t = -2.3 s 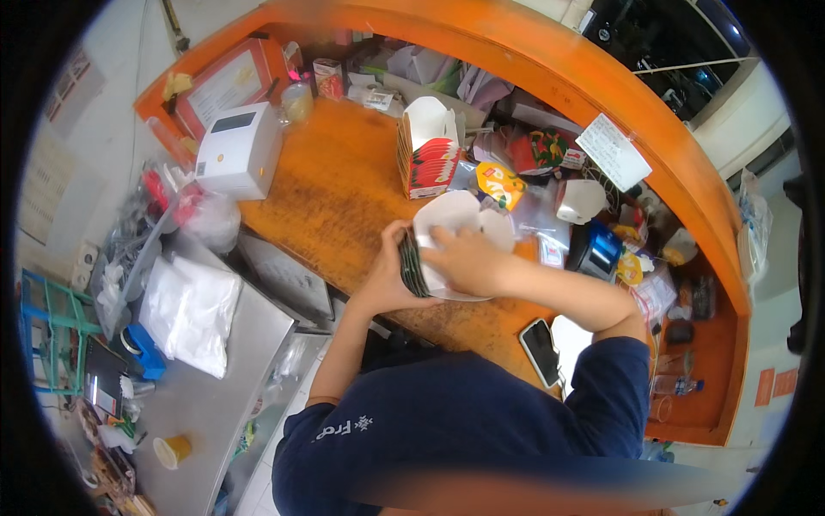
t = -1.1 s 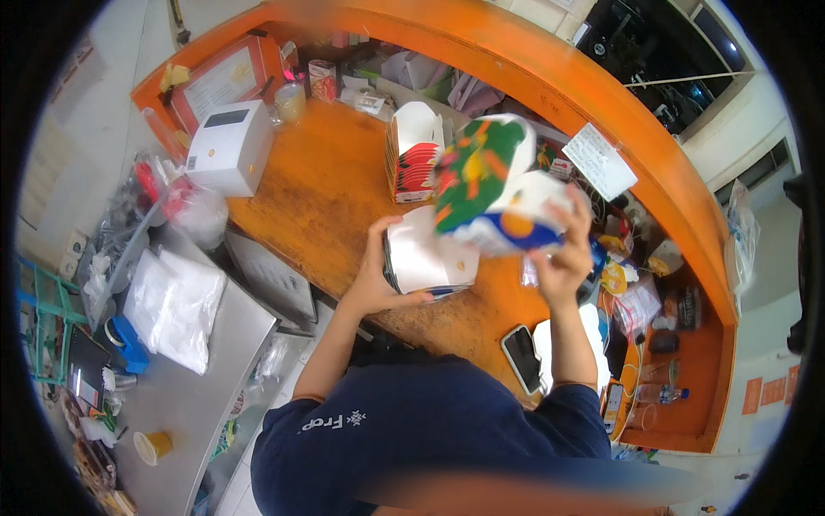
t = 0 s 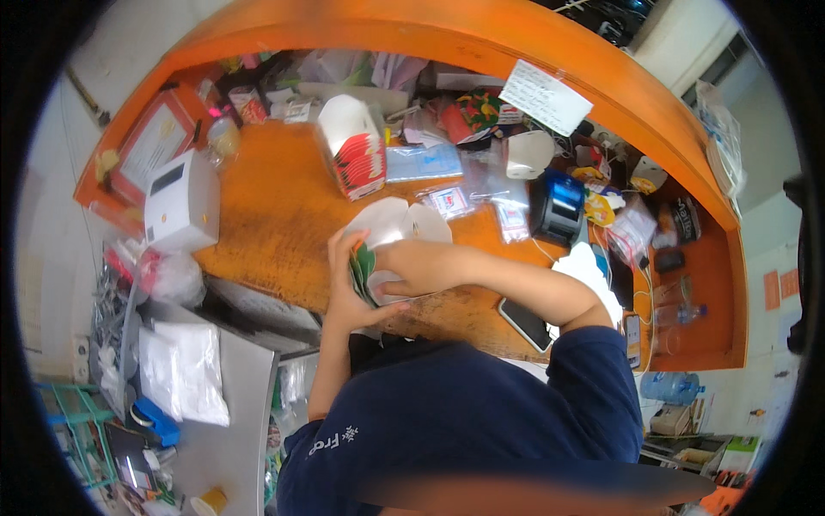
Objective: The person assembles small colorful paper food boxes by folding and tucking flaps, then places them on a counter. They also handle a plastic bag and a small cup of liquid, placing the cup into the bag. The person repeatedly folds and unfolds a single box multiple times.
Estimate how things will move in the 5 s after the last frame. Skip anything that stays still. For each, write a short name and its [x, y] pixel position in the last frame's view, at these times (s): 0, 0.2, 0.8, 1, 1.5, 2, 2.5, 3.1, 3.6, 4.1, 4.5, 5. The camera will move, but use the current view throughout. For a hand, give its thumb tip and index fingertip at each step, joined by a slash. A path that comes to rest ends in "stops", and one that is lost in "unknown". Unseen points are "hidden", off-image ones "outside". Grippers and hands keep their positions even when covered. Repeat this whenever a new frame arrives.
large stack of colorful paper boxes: [387, 258] [396, 253] [406, 245] [397, 268] [396, 250] [389, 231] [399, 227] [399, 248] [397, 237] [413, 241] [494, 234] [504, 237]
colorful paper food box: [528, 155] [528, 155] [489, 174] [417, 224] [406, 227] [386, 217] [400, 219] hidden hidden hidden hidden hidden
colorful paper food box: [601, 208] [601, 208] [601, 208] [601, 208] [601, 208] [601, 208] [629, 188] [431, 223] [425, 220] [421, 225] [484, 234] [490, 235]
colorful paper food box: [590, 170] [590, 170] [590, 170] [590, 170] [590, 170] [590, 170] [590, 170] [590, 170] [590, 170] [590, 170] [590, 168] [610, 217]
left hand: [409, 306]/[362, 232] [396, 293]/[361, 234] [431, 282]/[356, 234] [437, 282]/[353, 239] [431, 283]/[345, 242] [411, 262]/[330, 219] [414, 274]/[349, 215] [415, 292]/[358, 209] [420, 279]/[357, 202] [430, 284]/[369, 208] [509, 279]/[436, 214] [516, 282]/[449, 213]
right hand: [386, 296]/[373, 280] [502, 175]/[497, 162] [515, 201]/[523, 196] [421, 241]/[429, 224] [421, 290]/[389, 275] [547, 173]/[554, 158] [625, 191]/[618, 200] [470, 272]/[449, 263] [425, 264]/[383, 243] [410, 255]/[394, 238] [589, 174]/[586, 164] [621, 223]/[626, 225]

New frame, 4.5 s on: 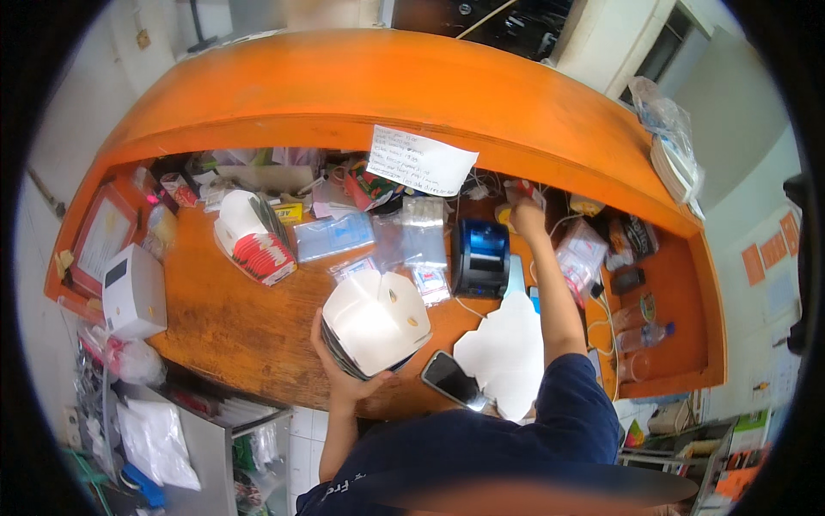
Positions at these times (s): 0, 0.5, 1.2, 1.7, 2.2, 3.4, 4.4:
large stack of colorful paper boxes: [375, 325] [388, 325] [403, 362] [411, 364] [396, 355] [371, 372] [396, 379]
colorful paper food box: [520, 204] [541, 261] [434, 323] [416, 326] [401, 348] [365, 361] hidden
colorful paper food box: hidden hidden hidden hidden hidden [488, 281] [405, 327]
left hand: [393, 370]/[317, 311] [402, 372]/[330, 308] [401, 380]/[354, 301] [408, 384]/[362, 309] [404, 390]/[361, 312] [375, 418]/[326, 325] [410, 401]/[341, 324]
right hand: [518, 212]/[514, 202] [551, 267]/[558, 267] [485, 254]/[462, 275] [445, 367]/[392, 361] [453, 340]/[421, 323] [500, 351]/[498, 357] [407, 358]/[368, 359]

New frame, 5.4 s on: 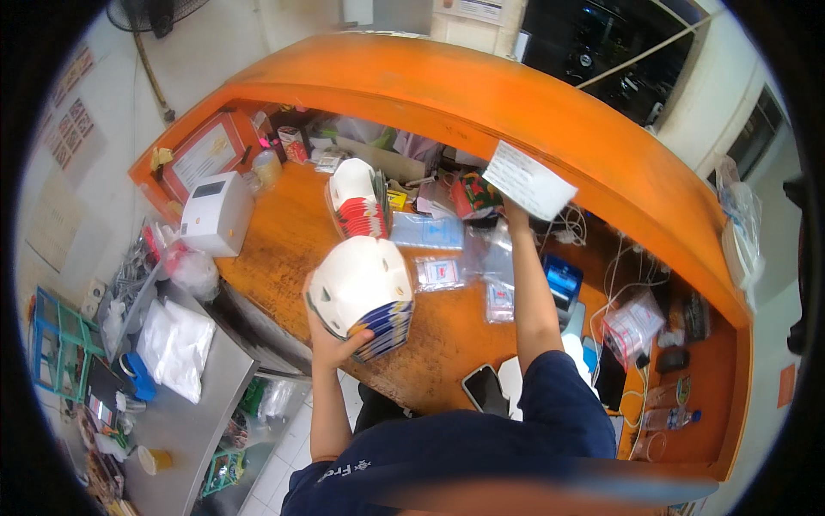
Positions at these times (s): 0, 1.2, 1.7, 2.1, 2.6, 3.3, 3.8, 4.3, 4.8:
large stack of colorful paper boxes: [362, 297] [372, 331] [372, 324] [370, 314] [364, 299] [382, 312] [394, 341] [400, 342] [398, 335]
colorful paper food box: [474, 195] [372, 285] [369, 273] [369, 276] [360, 279] [381, 293] hidden hidden hidden
colorful paper food box: [517, 221] [517, 221] [517, 221] [517, 221] [520, 217] [514, 265] [380, 321] [408, 311] [396, 304]
left hand: [369, 331]/[316, 277] [407, 344]/[324, 307] [400, 336]/[319, 295] [407, 332]/[322, 289] [384, 328]/[315, 292] [370, 355]/[340, 289] [392, 356]/[346, 279] [400, 360]/[350, 281] [406, 353]/[352, 275]
right hand: [498, 185]/[508, 176] [372, 327]/[383, 309] [398, 325]/[350, 300] [379, 331]/[355, 313] [512, 207]/[511, 209] [504, 312]/[506, 309] [452, 331]/[432, 320] [391, 304]/[383, 286] [390, 330]/[373, 322]

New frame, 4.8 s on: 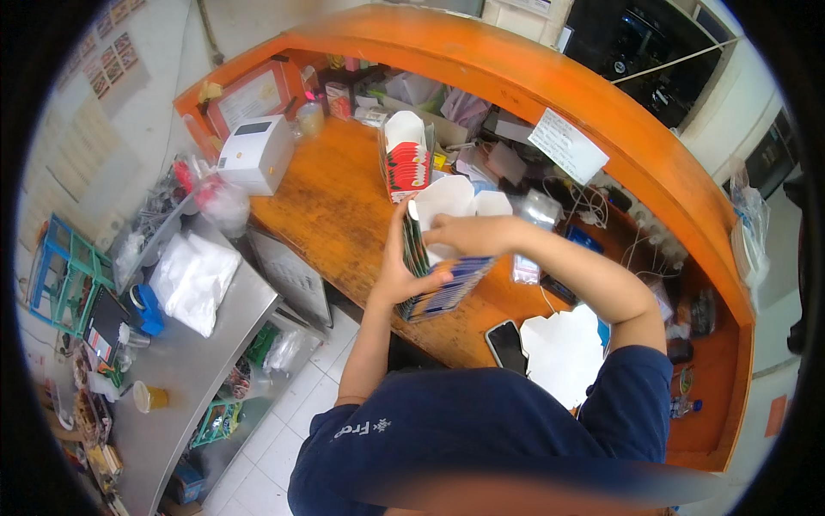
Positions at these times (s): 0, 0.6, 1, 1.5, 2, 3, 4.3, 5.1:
large stack of colorful paper boxes: [446, 258] [317, 201] [314, 205] [323, 209] [311, 213] [335, 220] [413, 144] [406, 159]
short stack of colorful paper boxes: [406, 155] [406, 155] [399, 155] [382, 158] [374, 151] [278, 90] [413, 64] [407, 78]
colorful paper food box: [454, 222] [306, 159] [301, 168] [308, 174] [294, 179] hidden hidden hidden
left hand: [452, 276]/[409, 199] [311, 210]/[285, 178] [293, 222]/[285, 194] [292, 228]/[293, 191] [291, 234]/[283, 198] [311, 213]/[298, 164] [427, 126]/[374, 107] [323, 483]/[330, 499]
right hand: [437, 256]/[419, 250] [406, 155]/[421, 141] [423, 177]/[419, 159] [389, 196]/[411, 144] [371, 191]/[409, 142] [297, 135]/[324, 71] [450, 216]/[459, 191] [299, 297]/[296, 297]

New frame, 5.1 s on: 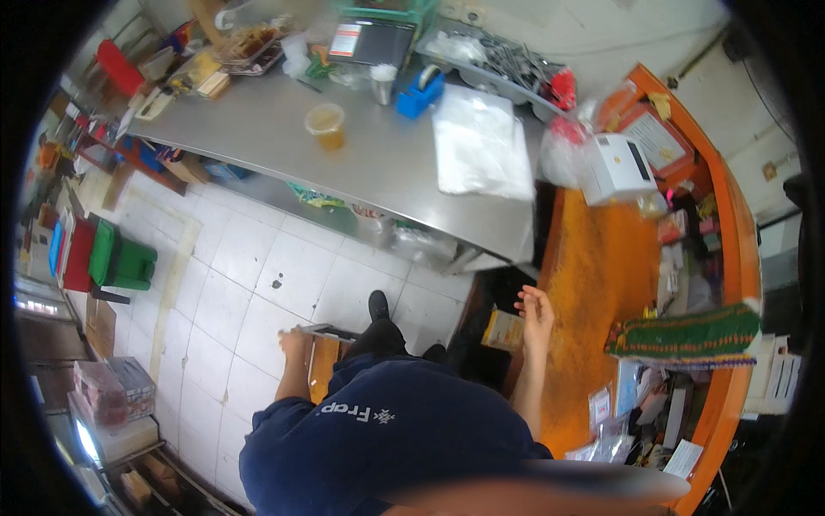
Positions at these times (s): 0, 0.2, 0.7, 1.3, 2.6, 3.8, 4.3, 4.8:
clear plastic bag: [616, 425] [616, 425] [616, 425] [616, 425] [600, 431] [622, 473] [552, 381] [546, 356]
clear plastic bag: hidden hidden hidden hidden [620, 452] [652, 499] [572, 463] [644, 428]
wooden chair with metal frame: [325, 361] [318, 352] [298, 345] outside outside outside outside hidden
left hand: [303, 325]/[286, 333] [294, 323]/[293, 332] [320, 322]/[318, 326] [351, 257]/[347, 256] [573, 424]/[603, 409] [618, 465]/[638, 447] [541, 356]/[536, 358] [552, 344]/[544, 343]
right hand: [528, 294]/[524, 288] [462, 232]/[459, 227] [413, 174]/[415, 163] [537, 289]/[547, 285] [588, 439]/[588, 440] [634, 508]/[631, 506] [558, 440]/[565, 450] [628, 418]/[641, 428]

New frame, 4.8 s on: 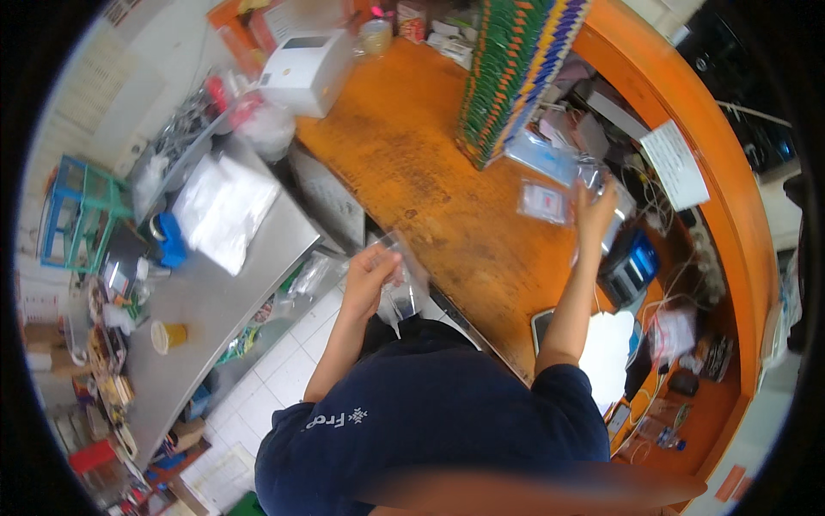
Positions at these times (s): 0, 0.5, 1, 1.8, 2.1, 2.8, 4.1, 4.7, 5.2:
clear plastic bag: [398, 276] [278, 319] [204, 352] [173, 398] [174, 405] [180, 410] [184, 422] [165, 408] [140, 391]
clear plastic bag: [592, 178] [516, 140] hidden hidden hidden hidden hidden hidden hidden
left hand: [396, 258]/[392, 264] [244, 315]/[249, 296] [221, 346]/[223, 337] [190, 391]/[193, 387] [194, 394]/[196, 391] [195, 404]/[193, 407] [176, 399]/[185, 401] [162, 400]/[168, 394] [145, 386]/[152, 390]
right hand: [572, 184]/[597, 174] [320, 301]/[322, 299] [210, 334]/[214, 322] [192, 393]/[189, 386] [187, 399]/[184, 388] [191, 395]/[187, 393] [196, 390]/[203, 390] [179, 373]/[185, 374] [164, 359]/[170, 364]

